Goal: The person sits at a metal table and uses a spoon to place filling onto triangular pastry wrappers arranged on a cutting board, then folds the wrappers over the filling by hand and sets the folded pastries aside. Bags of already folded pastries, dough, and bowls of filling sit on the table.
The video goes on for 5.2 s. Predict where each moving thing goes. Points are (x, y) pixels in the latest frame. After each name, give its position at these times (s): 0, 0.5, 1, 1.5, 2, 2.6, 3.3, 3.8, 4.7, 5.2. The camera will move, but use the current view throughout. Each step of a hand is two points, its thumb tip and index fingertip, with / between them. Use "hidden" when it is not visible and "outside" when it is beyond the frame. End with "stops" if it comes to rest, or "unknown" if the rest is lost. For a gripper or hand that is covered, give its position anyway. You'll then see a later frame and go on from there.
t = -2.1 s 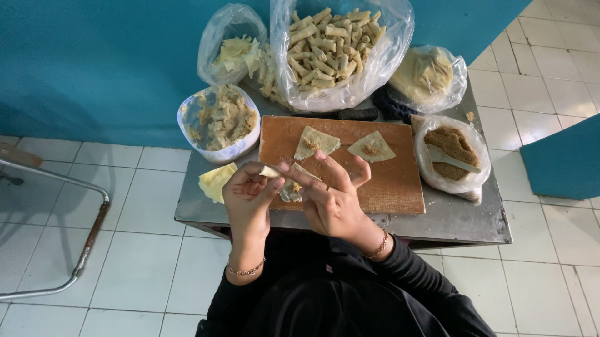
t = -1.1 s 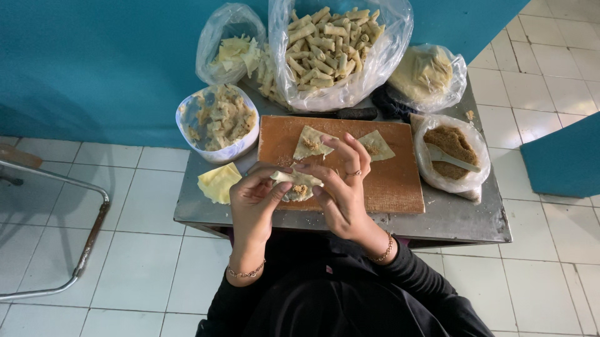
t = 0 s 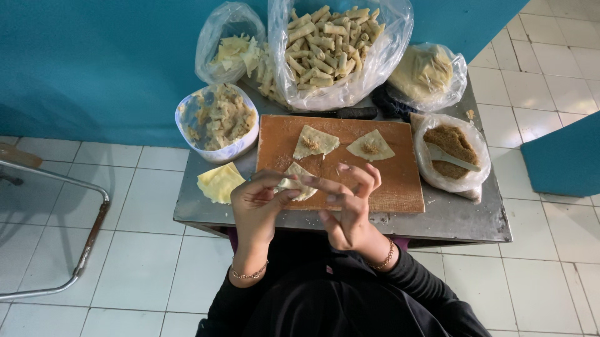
left hand: (298, 194)/(293, 182) (295, 193)/(290, 182) (295, 192)/(292, 180) (294, 194)/(291, 182) (293, 193)/(291, 184) (292, 192)/(291, 185) (293, 194)/(291, 184) (296, 197)/(291, 189) (303, 186)/(280, 150) (279, 170)/(270, 165)
right hand: (323, 205)/(333, 195) (317, 213)/(323, 204) (317, 210)/(330, 202) (318, 214)/(323, 208) (318, 213)/(329, 207) (321, 216)/(332, 209) (318, 217)/(329, 209) (318, 220)/(329, 211) (327, 160)/(329, 146) (366, 120)/(367, 103)

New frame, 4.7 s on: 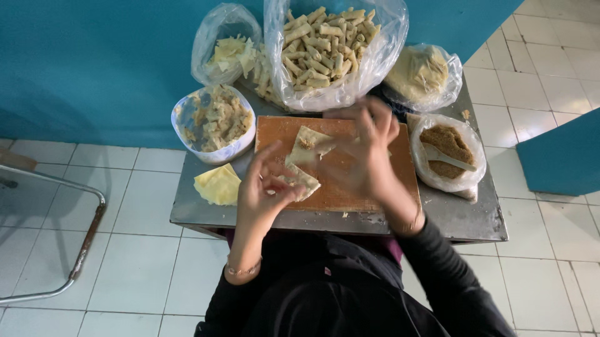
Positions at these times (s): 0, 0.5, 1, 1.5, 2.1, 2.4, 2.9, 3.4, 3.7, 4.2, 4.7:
left hand: (300, 187)/(278, 151) (277, 171)/(268, 166) (271, 187)/(268, 185) (287, 186)/(284, 180) (289, 187)/(296, 173) (289, 187)/(292, 175) (291, 207)/(291, 188) (289, 194)/(290, 188) (294, 198)/(289, 187) (292, 186)/(285, 182) (291, 194)/(286, 185)
right hand: (324, 161)/(326, 147) (363, 121)/(364, 103) (313, 193)/(321, 180) (308, 189)/(311, 183) (301, 192)/(302, 186) (303, 194)/(299, 188) (309, 201)/(298, 192) (303, 206)/(304, 191) (305, 191)/(307, 188) (298, 190)/(306, 183) (307, 191)/(302, 187)

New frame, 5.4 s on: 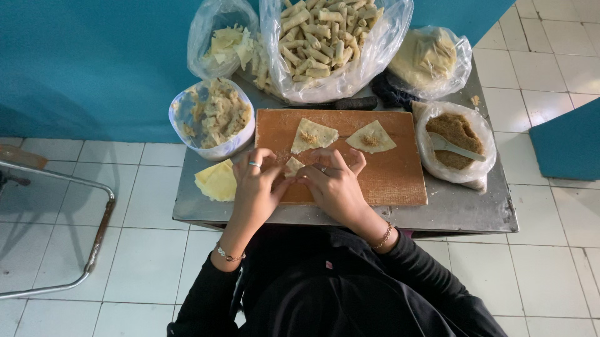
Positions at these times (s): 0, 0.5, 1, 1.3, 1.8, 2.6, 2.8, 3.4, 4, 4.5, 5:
pastry wrapper with filling: (293, 168) (293, 167) (292, 164) (290, 165) (288, 161) (283, 164) (317, 27) hidden hidden hidden hidden
left hand: (293, 181)/(285, 171) (293, 178)/(291, 172) (289, 176)/(291, 168) (283, 174)/(282, 166) (281, 172)/(283, 154) (244, 155)/(248, 145) (260, 157)/(262, 148) (288, 147)/(280, 147) (286, 147)/(293, 135) (300, 131)/(304, 119) (302, 139)/(311, 122)
right hand: (303, 179)/(299, 173) (302, 181)/(298, 172) (303, 176)/(298, 167) (308, 177)/(295, 162) (309, 170)/(296, 156) (293, 163)/(287, 155) (325, 23)/outside (334, 134)/(338, 131) (325, 137)/(329, 130) (317, 136)/(320, 110) (319, 142)/(310, 110)

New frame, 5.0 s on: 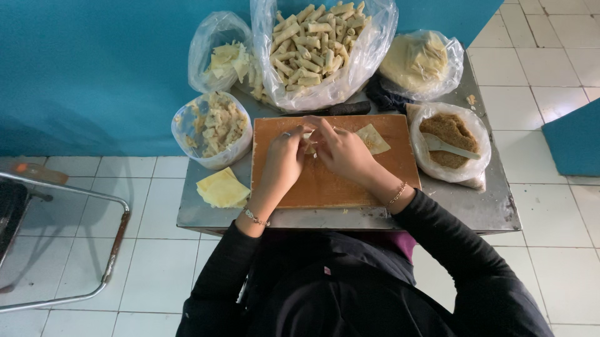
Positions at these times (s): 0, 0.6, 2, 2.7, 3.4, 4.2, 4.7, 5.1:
pastry wrapper with filling: (308, 142) (306, 139) (306, 141) (301, 133) (302, 132) (300, 132) (297, 128) (295, 121)
left hand: (302, 146)/(311, 129) (311, 159)/(308, 144) (304, 140)/(302, 137) (303, 142)/(298, 139) (306, 139)/(299, 134) (293, 134)/(297, 129) (287, 136)/(293, 122) (267, 136)/(266, 125)
right hand: (318, 148)/(308, 118) (319, 150)/(298, 118) (312, 140)/(308, 135) (309, 143)/(308, 135) (312, 143)/(304, 136) (315, 137)/(304, 128) (315, 134)/(300, 123) (308, 123)/(296, 112)

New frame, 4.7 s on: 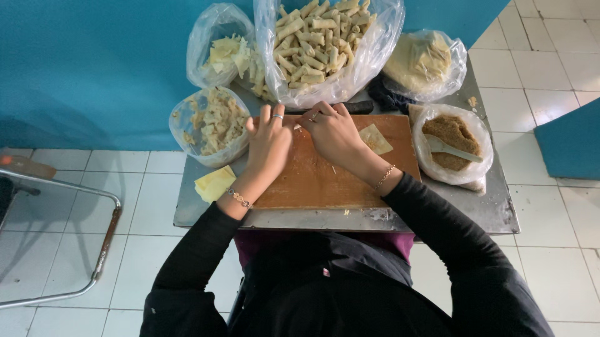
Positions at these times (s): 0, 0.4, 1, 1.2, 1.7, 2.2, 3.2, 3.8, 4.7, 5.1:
pastry wrapper with filling: (297, 126) (295, 119) (299, 147) (298, 161) (217, 156) (199, 154) (226, 153) (235, 154) (239, 157) (241, 157)
left hand: (286, 134)/(292, 120) (267, 133)/(266, 122) (289, 163)/(282, 144) (299, 169)/(293, 152) (218, 162)/(208, 154) (201, 159)/(193, 150) (228, 160)/(220, 149) (239, 162)/(232, 151) (242, 164)/(236, 150) (245, 165)/(240, 151)
right hand: (315, 132)/(299, 121) (307, 121)/(295, 110) (308, 141)/(293, 128) (305, 154)/(290, 143) (284, 138)/(270, 131) (262, 147)/(237, 132) (282, 167)/(264, 128) (281, 164)/(266, 151) (285, 161)/(271, 148) (280, 164)/(277, 150)

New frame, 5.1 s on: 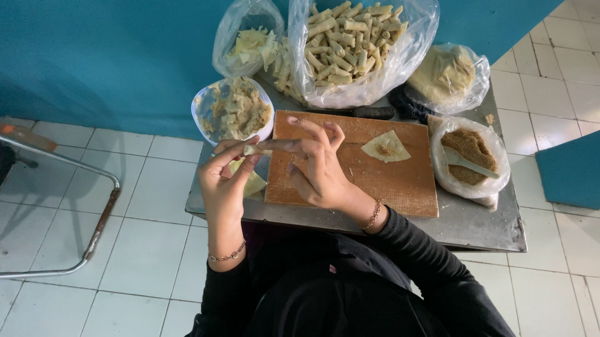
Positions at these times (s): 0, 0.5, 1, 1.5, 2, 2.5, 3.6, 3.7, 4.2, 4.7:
left hand: (260, 157)/(256, 143) (262, 158)/(258, 146) (259, 159)/(253, 143) (259, 160)/(254, 143) (262, 162)/(258, 144) (267, 164)/(264, 145) (341, 29)/(355, 5) (310, 20)/outside (353, 146)/(342, 145) (354, 147)/(361, 146)
right hand: (293, 161)/(295, 146) (300, 162)/(305, 150) (303, 168)/(292, 160) (304, 166)/(304, 164) (307, 172)/(299, 167) (311, 167)/(309, 166) (384, 165)/(401, 163) (385, 164)/(399, 158) (390, 155)/(397, 149) (385, 153)/(398, 141)

